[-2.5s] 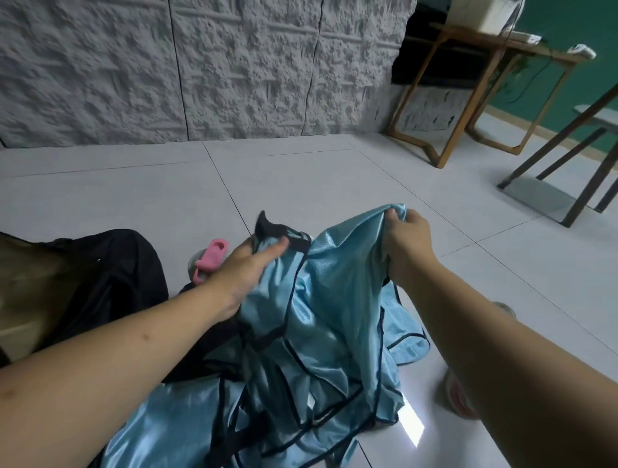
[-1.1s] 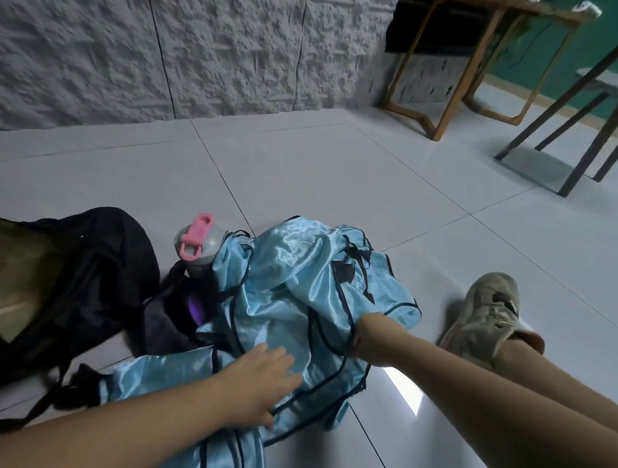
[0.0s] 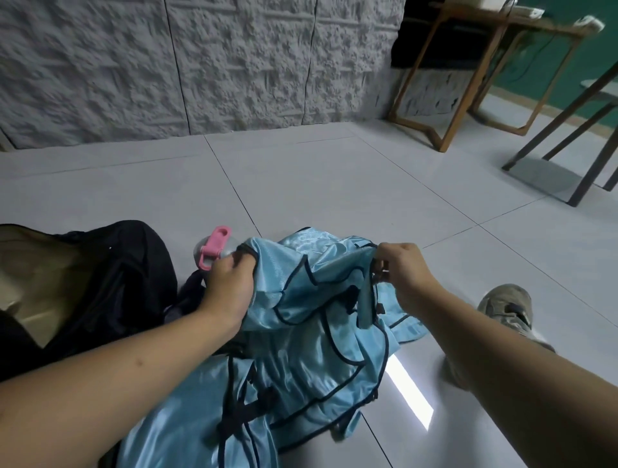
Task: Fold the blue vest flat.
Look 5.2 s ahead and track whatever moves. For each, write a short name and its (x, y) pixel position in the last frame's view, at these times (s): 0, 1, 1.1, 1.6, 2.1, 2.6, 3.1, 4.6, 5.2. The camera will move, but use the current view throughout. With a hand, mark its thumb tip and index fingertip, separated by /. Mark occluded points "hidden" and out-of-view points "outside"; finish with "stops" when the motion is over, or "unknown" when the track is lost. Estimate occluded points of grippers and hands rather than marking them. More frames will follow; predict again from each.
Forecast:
light blue satin vest with black trim: (309, 294) (256, 149) (252, 136) (212, 63) outside (152, 69) outside (251, 78) (251, 109)
left hand: (251, 248)/(258, 264) outside outside outside unknown
right hand: (376, 258)/(372, 264) (408, 1)/outside outside outside outside outside unknown

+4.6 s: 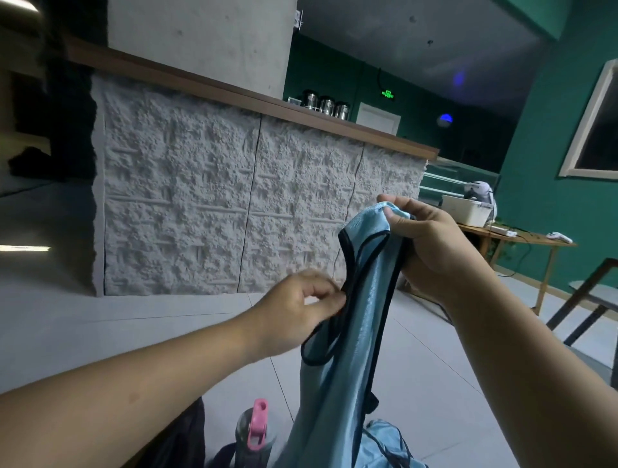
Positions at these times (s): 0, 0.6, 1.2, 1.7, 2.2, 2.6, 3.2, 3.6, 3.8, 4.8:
light blue satin vest with black trim: (346, 362) (337, 364) (298, 395) (278, 410) (294, 392) (277, 380) (285, 416) (282, 371) (291, 395) (279, 419)
left hand: (343, 295)/(335, 313) (309, 323)/(305, 310) (295, 313)/(306, 314) (306, 276)/(325, 302) (284, 246)/(304, 268) (271, 247)/(283, 267) (288, 321)/(286, 291) (280, 288)/(294, 274) (277, 281)/(286, 270) (275, 310)/(282, 280)
right hand: (379, 214)/(376, 202) (406, 216)/(405, 205) (402, 229)/(403, 221) (355, 289)/(345, 296) (358, 308)/(317, 355) (314, 344)/(315, 344) (333, 325)/(342, 327) (350, 284)/(343, 287) (369, 279)/(346, 301) (331, 317)/(322, 301)

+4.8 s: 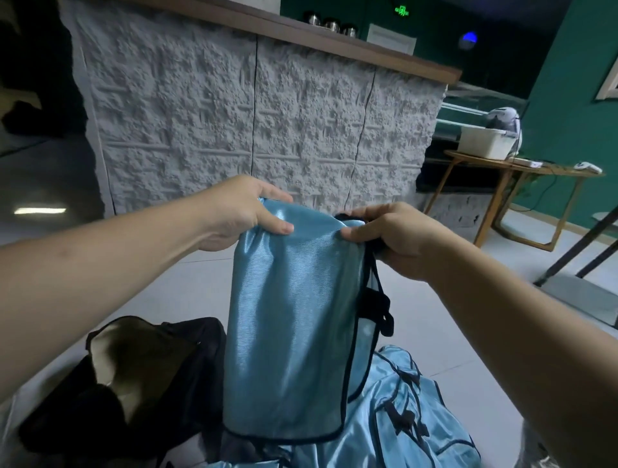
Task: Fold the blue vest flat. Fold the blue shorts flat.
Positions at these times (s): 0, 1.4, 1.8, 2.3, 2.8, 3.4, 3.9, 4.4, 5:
light blue satin vest with black trim: (297, 323) outside outside outside outside outside stops
light blue satin vest with black trim: (396, 415) (396, 415) (396, 415) (396, 415) (396, 415) (383, 437) (373, 418) (337, 383) (358, 364)
left hand: (287, 235)/(292, 206) (205, 448)/(211, 452) outside outside/(242, 442) outside (370, 411)/(364, 391) (321, 394)/(327, 388) (310, 317)/(322, 313) (301, 331)/(318, 320)
right hand: (346, 240)/(336, 225) outside outside outside/(268, 461) outside/(275, 456) (389, 416)/(390, 421) (343, 402)/(339, 404) (342, 394)/(347, 390) (381, 327)/(370, 320)

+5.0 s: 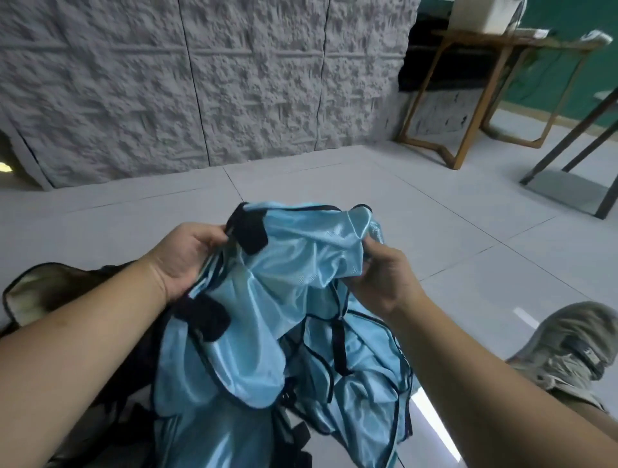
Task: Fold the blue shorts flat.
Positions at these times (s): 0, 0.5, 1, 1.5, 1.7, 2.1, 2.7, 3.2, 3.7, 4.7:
light blue satin vest with black trim: (270, 285) (297, 319) (302, 340) (305, 349) (310, 339) (308, 336) (312, 320) (316, 304) (318, 309) (320, 324)
left hand: (235, 251)/(268, 237) (300, 280)/(293, 273) (294, 308)/(298, 300) (304, 307)/(306, 301) (295, 296)/(303, 293) (260, 232)/(253, 247) (214, 235)/(210, 238) (218, 230)/(209, 233) (218, 222)/(206, 232) (233, 241)/(249, 208)
right hand: (351, 236)/(338, 229) (314, 283)/(320, 322) (332, 297)/(311, 310) (324, 284)/(319, 287) (343, 279)/(329, 262) (367, 212)/(387, 265) (409, 241)/(418, 247) (431, 210)/(435, 224) (434, 218)/(435, 228) (389, 237)/(391, 244)

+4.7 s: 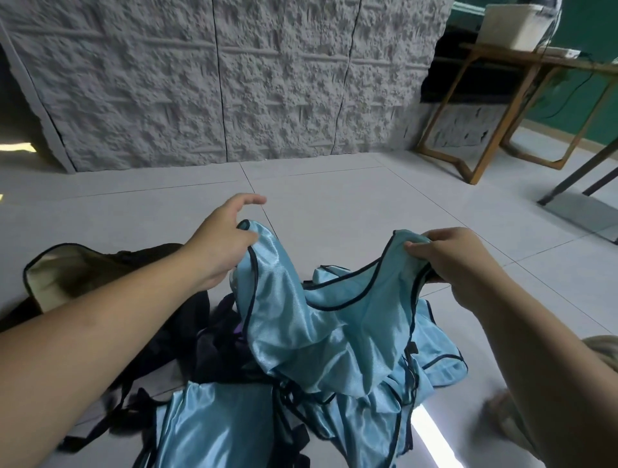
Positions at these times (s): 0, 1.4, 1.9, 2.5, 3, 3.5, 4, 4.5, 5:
light blue satin vest with black trim: (328, 328) (323, 226) (340, 87) hidden (347, 247) (295, 220) (269, 235) (337, 207) (268, 252)
left hand: (251, 238)/(269, 206) (341, 141)/(371, 105) outside (298, 17)/(327, 88) (340, 138)/(351, 142) (294, 92)/(324, 113) (250, 100)/(262, 121) (270, 94)/(305, 128) (264, 181)/(267, 175)
right hand: (406, 247)/(408, 253) (335, 193)/(330, 191) (339, 33)/(357, 53) (365, 46)/(353, 76) (378, 94)/(360, 125) (446, 105)/(340, 169) (340, 181)/(330, 189) (356, 148)/(340, 143) (353, 207)/(338, 180)

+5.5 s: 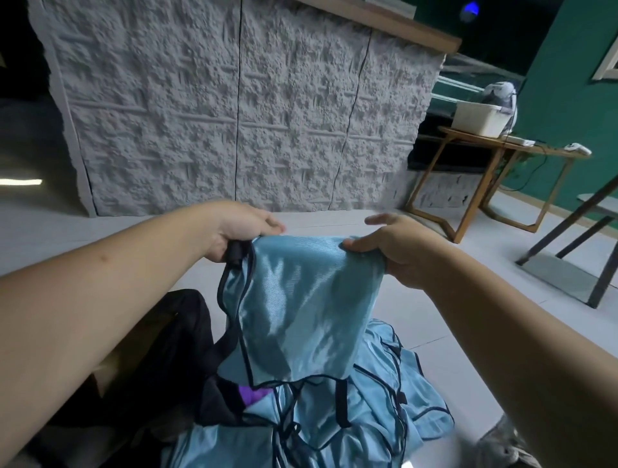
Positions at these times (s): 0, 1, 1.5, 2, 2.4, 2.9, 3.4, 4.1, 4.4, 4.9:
light blue satin vest with black trim: (304, 309) (271, 401) hidden outside outside (311, 439) stops
light blue satin vest with black trim: (357, 405) (357, 405) (357, 405) (357, 405) (357, 405) (357, 404) (369, 399) (368, 389) (371, 400) (369, 399)
left hand: (283, 237)/(285, 233) (239, 283)/(239, 290) (147, 463)/(163, 454) (203, 445)/(199, 441) (202, 434)/(205, 411) (324, 384)/(320, 385) (339, 390)/(330, 392) (330, 314)/(335, 315) (376, 388)/(377, 389) (328, 384)/(323, 377)
right hand: (342, 249)/(356, 224) (330, 285)/(340, 288) (307, 424)/(304, 427) (280, 435)/(290, 446) (293, 417)/(289, 410) (376, 374)/(390, 380) (390, 393)/(393, 397) (397, 354)/(391, 344) (346, 345)/(345, 366) (371, 343)/(369, 349)

